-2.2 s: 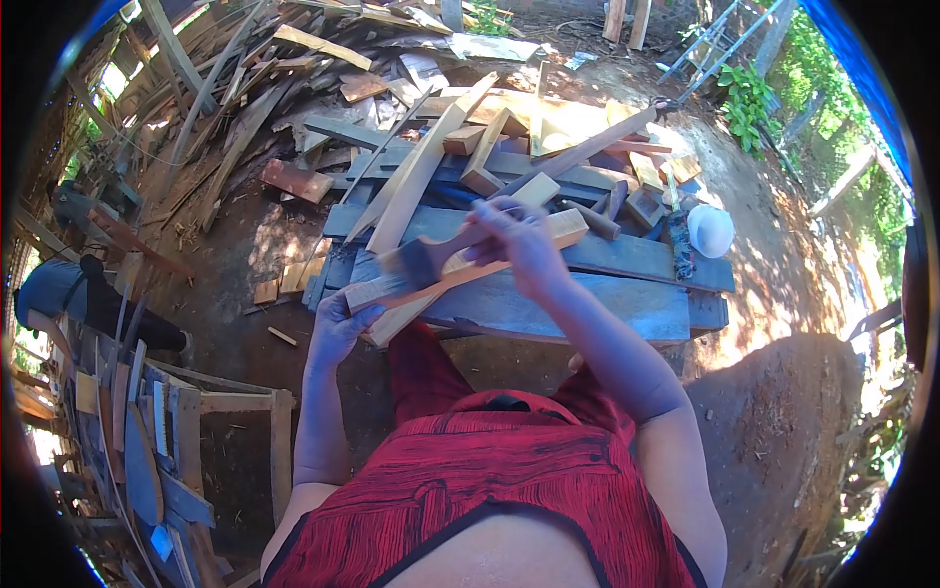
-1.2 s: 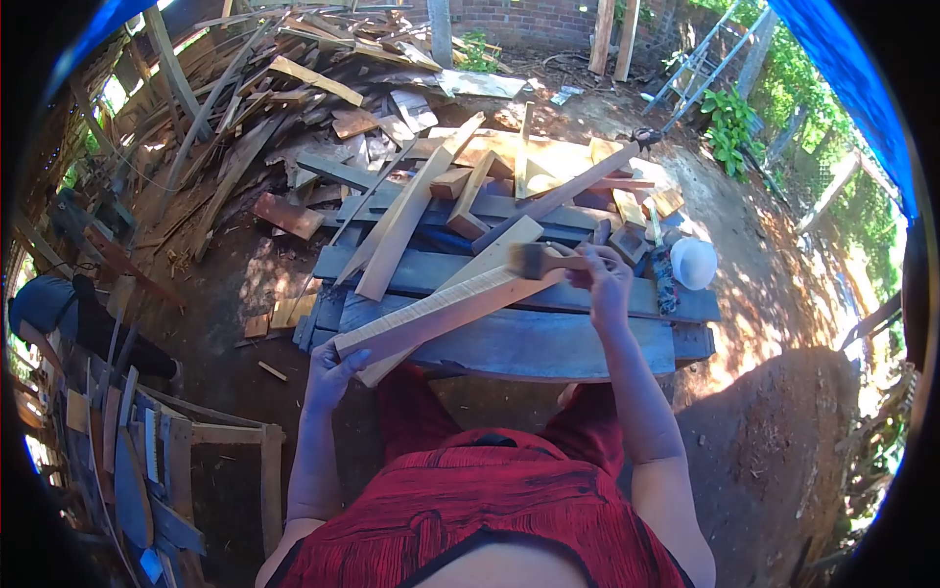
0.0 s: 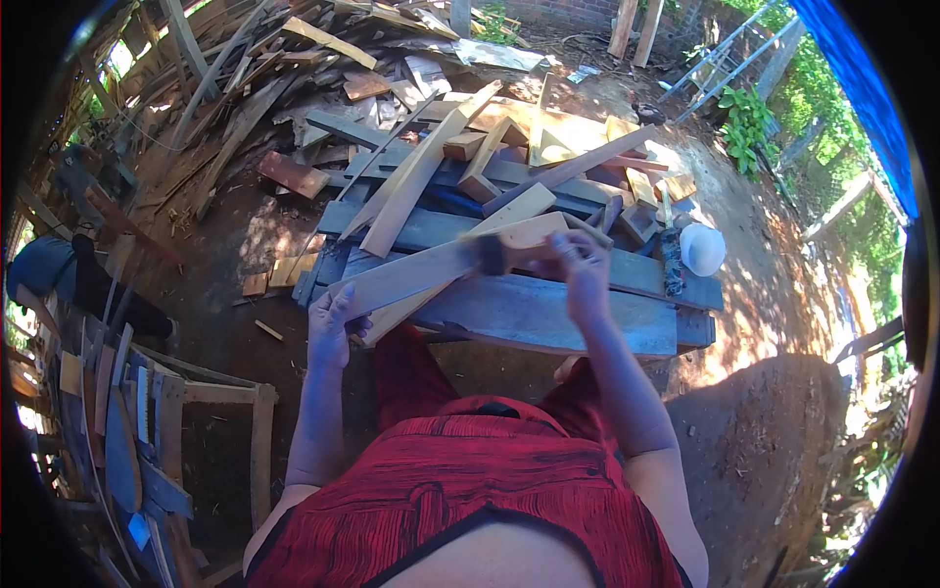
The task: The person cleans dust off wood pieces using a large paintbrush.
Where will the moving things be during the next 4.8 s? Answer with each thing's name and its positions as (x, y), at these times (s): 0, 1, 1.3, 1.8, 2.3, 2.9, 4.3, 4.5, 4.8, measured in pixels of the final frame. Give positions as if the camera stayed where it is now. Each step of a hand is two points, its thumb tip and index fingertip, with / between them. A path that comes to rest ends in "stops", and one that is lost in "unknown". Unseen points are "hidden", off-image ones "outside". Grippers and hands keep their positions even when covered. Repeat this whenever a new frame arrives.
large wooden-handled paintbrush: (513, 254) (430, 245) (371, 275) (520, 264) (557, 257) (521, 264) hidden hidden (452, 324)
thick curved pinkish wood piece: (448, 265) (444, 295) (432, 301) (423, 296) (428, 304) (428, 323) hidden hidden (441, 326)
left hand: (342, 286)/(358, 293) (362, 319)/(343, 262) (348, 303)/(325, 259) (339, 303)/(327, 269) (337, 303)/(326, 273) (331, 283)/(319, 277) unknown
right hand: (559, 234)/(546, 239) (482, 189)/(473, 202) (421, 222)/(414, 233) (575, 233)/(574, 235) (576, 247)/(575, 250) (566, 224)/(564, 221) unknown

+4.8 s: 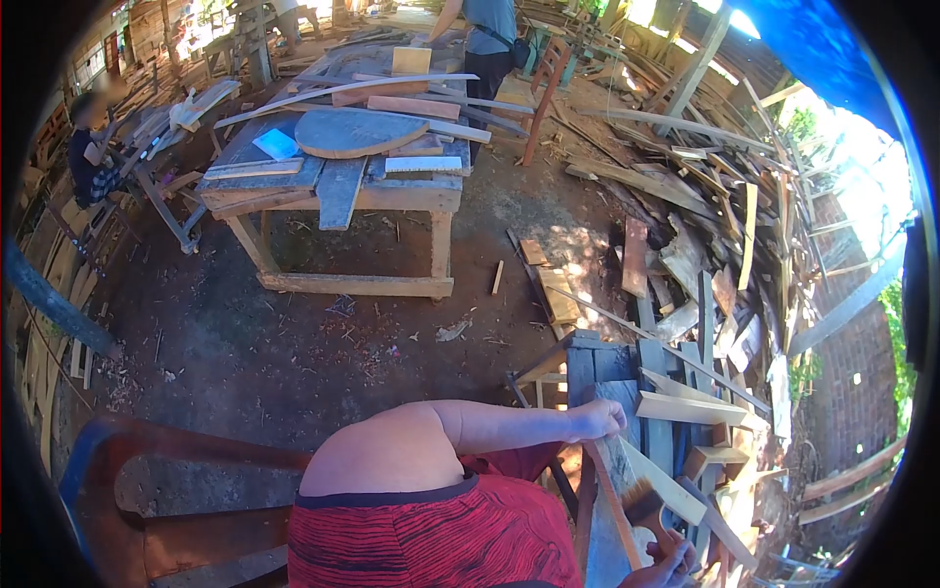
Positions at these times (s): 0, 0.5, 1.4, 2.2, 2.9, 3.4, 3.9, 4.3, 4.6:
large wooden-handled paintbrush: (654, 522) (685, 586) (667, 531) (679, 569) (672, 557) outside stops
thick curved pinkish wood piece: (623, 500) (633, 500) (631, 496) (645, 495) (646, 493) (647, 487) (712, 435) (708, 429) (705, 441)
left hand: (614, 431)/(624, 426) (612, 431)/(614, 441) (618, 418)/(617, 432) (639, 434)/(624, 449) (641, 435)/(627, 444) (638, 423)/(634, 431) (677, 420)/(677, 423) (665, 427)/(660, 419) (650, 444)/(662, 415)
right hand: (692, 541)/(678, 538) outside (683, 552)/(677, 546) (679, 570)/(680, 570) (683, 580)/(680, 574) outside stops

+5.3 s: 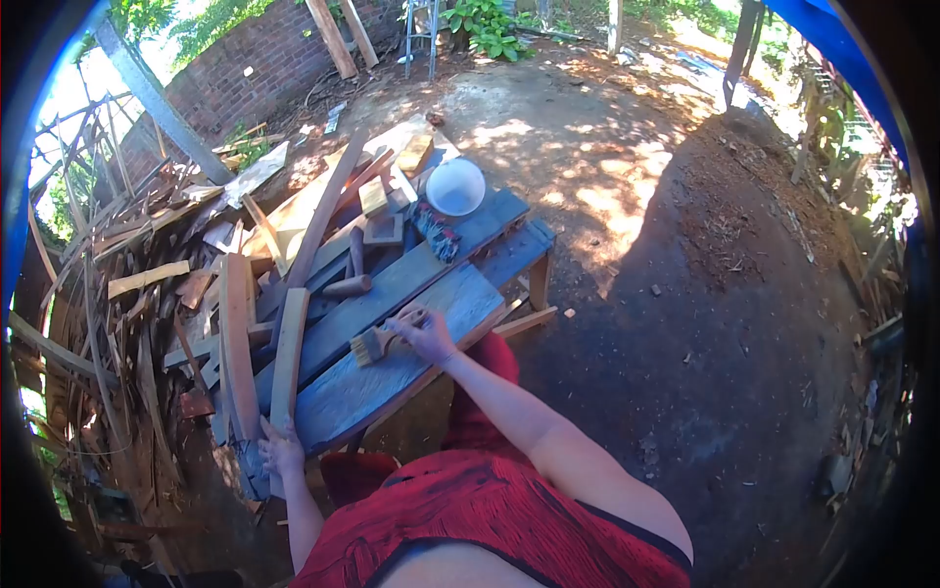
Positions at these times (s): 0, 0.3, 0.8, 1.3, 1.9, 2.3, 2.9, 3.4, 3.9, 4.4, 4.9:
curved pale yellowish wood piece: (285, 381) (285, 381) (285, 381) (285, 381) (285, 381) (285, 381) (285, 381) (285, 381) (287, 382) (285, 400) (279, 410)
left hand: (286, 421)/(256, 419) (289, 416)/(265, 418) (295, 413)/(266, 419) (295, 413)/(264, 416) (292, 415)/(263, 421) (290, 418)/(262, 424) (286, 421)/(258, 429) (289, 422)/(263, 430) (280, 447)/(256, 439) (273, 486)/(269, 481) (238, 489)/(248, 486)

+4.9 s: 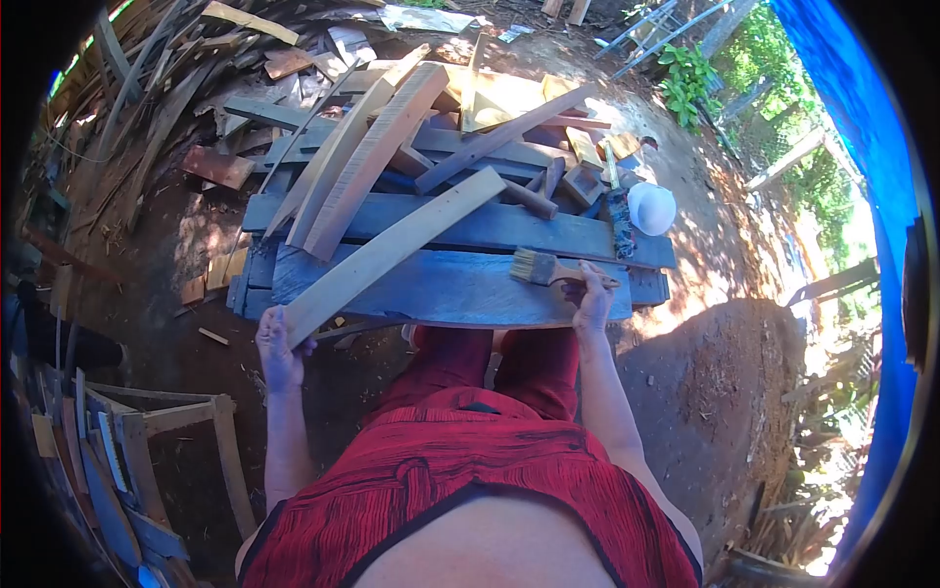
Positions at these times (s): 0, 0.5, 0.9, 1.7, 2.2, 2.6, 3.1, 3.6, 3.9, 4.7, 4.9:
large wooden-handled paintbrush: (558, 272) (632, 249) (536, 252) (531, 250) (590, 243) (596, 252) (493, 287) (470, 267) (623, 240) (607, 238) (555, 247)
curved pale yellowish wood piece: (385, 251) (458, 275) (436, 270) (444, 270) (454, 267) stops
left hand: (277, 312)/(290, 314) (327, 281)/(342, 291) (302, 267)/(339, 275) (310, 274)/(339, 277) (310, 269)/(339, 273) (309, 276)/(339, 279) (310, 268)/(344, 268) (311, 271)/(344, 273) (318, 270)/(342, 272) (349, 303)/(344, 270) (347, 306)/(343, 271)
right hand: (589, 266)/(587, 265) (648, 239)/(649, 238) (528, 243)/(533, 247) (555, 236)/(555, 238) (589, 232)/(591, 239) (614, 240)/(615, 245) (498, 282)/(500, 283) (500, 253)/(498, 253) (629, 232)/(629, 234) (602, 223)/(606, 230) (552, 234)/(559, 240)

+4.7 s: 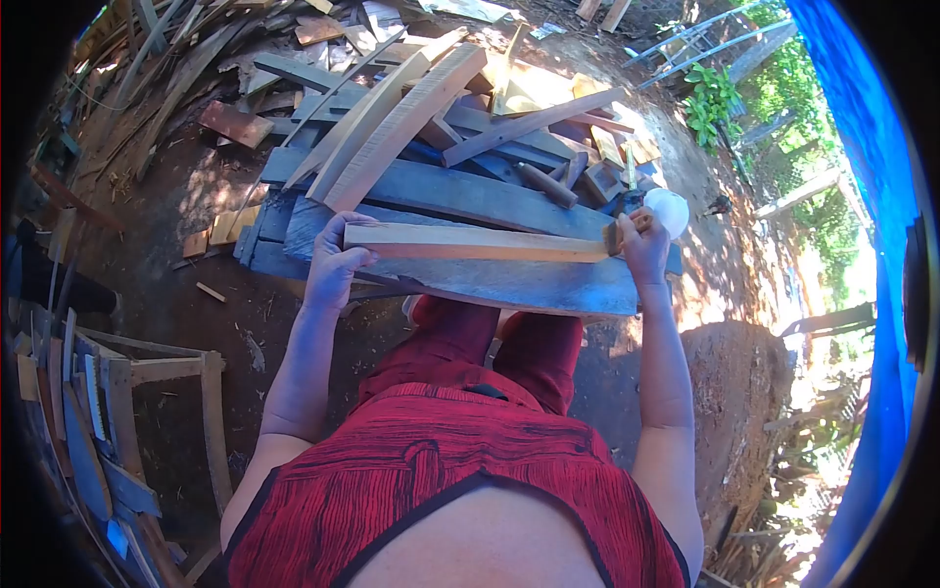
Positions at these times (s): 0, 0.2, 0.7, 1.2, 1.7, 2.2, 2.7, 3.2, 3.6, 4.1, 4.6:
large wooden-handled paintbrush: (626, 229) (578, 228) (387, 214) (632, 239) (598, 224) (656, 239) (428, 216) (532, 221) (653, 247) (577, 238) (636, 251)
left hand: (369, 257)/(369, 223) (368, 259)/(369, 224) (369, 263)/(369, 231) (368, 261)/(370, 230) (368, 261)/(370, 231) (368, 263)/(370, 232) (367, 266)/(370, 231) (365, 267)/(371, 231) (366, 265)/(372, 235) (376, 255)/(376, 233) (351, 222)/(383, 223)
right hand: (622, 214)/(626, 222) (577, 216)/(583, 222) (409, 187)/(411, 191) (650, 223)/(650, 228) (619, 209)/(619, 216) (662, 227)/(662, 230) (434, 197)/(440, 202) (561, 201)/(560, 203) (662, 236)/(662, 239) (599, 228)/(599, 230) (640, 248)/(640, 249)

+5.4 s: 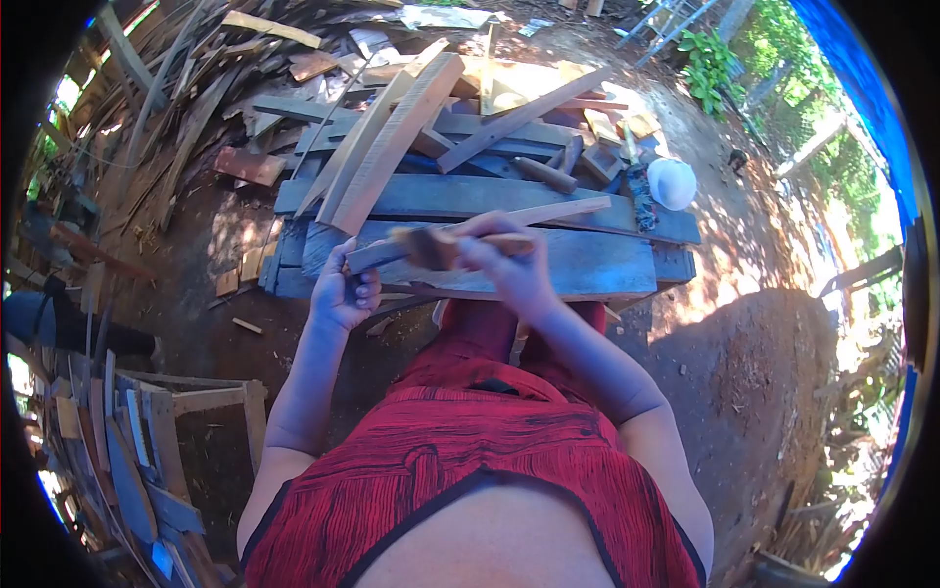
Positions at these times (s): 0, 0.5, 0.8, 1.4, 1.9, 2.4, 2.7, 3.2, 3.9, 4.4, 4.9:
large wooden-handled paintbrush: (452, 245) (632, 214) (616, 204) (419, 271) (522, 233) (581, 213) (570, 233) (578, 266) stops
curved pale yellowish wood piece: (479, 229) (483, 225) (473, 220) (469, 218) (470, 221) (468, 218) (452, 226) (480, 245) (480, 217) (353, 130) (353, 124)
left hand: (346, 239)/(370, 253) (341, 242)/(371, 245) (337, 241)/(371, 245) (329, 245)/(365, 250) (332, 241)/(367, 248) (330, 241)/(364, 250) (333, 251)/(370, 263) (370, 276)/(392, 277) (353, 257)/(357, 261) (276, 222)/(281, 223) (289, 204)/(297, 211)
right hand: (468, 243)/(469, 239) (642, 207)/(641, 209) (613, 200)/(615, 201) (417, 289)/(420, 278) (543, 229)/(538, 226) (592, 220)/(594, 217) (607, 227)/(599, 224) (614, 244)/(603, 250) stops

